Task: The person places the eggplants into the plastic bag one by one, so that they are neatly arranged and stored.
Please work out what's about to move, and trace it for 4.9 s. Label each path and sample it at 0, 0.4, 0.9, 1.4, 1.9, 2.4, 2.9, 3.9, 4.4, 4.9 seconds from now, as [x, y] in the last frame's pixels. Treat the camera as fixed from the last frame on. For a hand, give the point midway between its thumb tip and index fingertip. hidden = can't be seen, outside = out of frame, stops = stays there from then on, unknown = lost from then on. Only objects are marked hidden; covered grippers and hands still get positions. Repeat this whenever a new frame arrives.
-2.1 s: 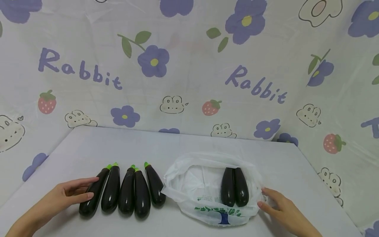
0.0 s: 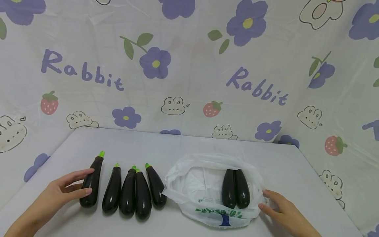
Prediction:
dark purple eggplant: [92, 182] [97, 180] [103, 183] [104, 183] [105, 183] [115, 184] [140, 186] [205, 190] [219, 187] [217, 185]
left hand: [104, 173] [108, 172] [112, 174] [113, 175] [114, 175] [124, 176] [148, 176] [210, 179] [224, 176] [223, 179]

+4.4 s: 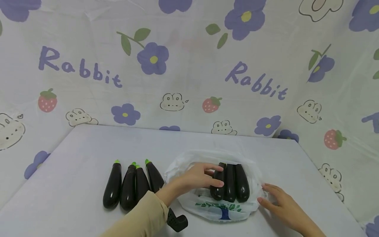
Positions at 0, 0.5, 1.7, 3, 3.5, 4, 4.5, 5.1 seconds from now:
left hand: [224, 171] [223, 174] [222, 174] [225, 173] [211, 171] [143, 167] [119, 167] [122, 169]

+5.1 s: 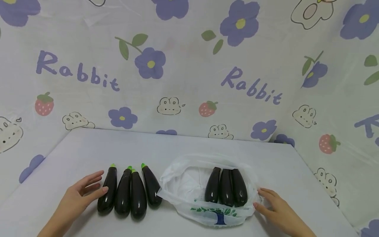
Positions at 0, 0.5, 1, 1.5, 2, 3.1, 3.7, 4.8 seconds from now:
dark purple eggplant: [108, 190] [108, 190] [108, 190] [105, 193] [104, 192] [103, 192] [102, 188] [100, 180]

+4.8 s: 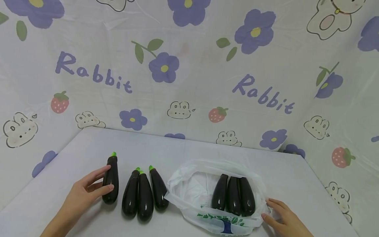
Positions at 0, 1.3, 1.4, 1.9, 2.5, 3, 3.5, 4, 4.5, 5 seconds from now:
dark purple eggplant: [111, 180] [119, 181] [120, 181] [124, 183] [133, 186] [161, 187] [187, 190] [204, 194] [209, 192] [209, 192]
left hand: [123, 169] [130, 171] [131, 172] [134, 174] [142, 175] [168, 179] [193, 178] [210, 181] stops

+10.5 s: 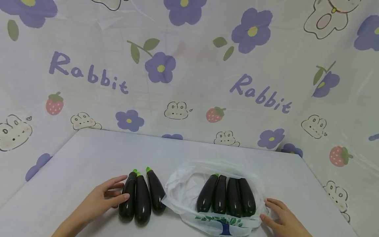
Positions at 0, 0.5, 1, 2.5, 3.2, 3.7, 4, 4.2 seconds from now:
dark purple eggplant: [128, 196] [128, 196] [127, 195] [126, 196] [126, 193] [124, 185] stops

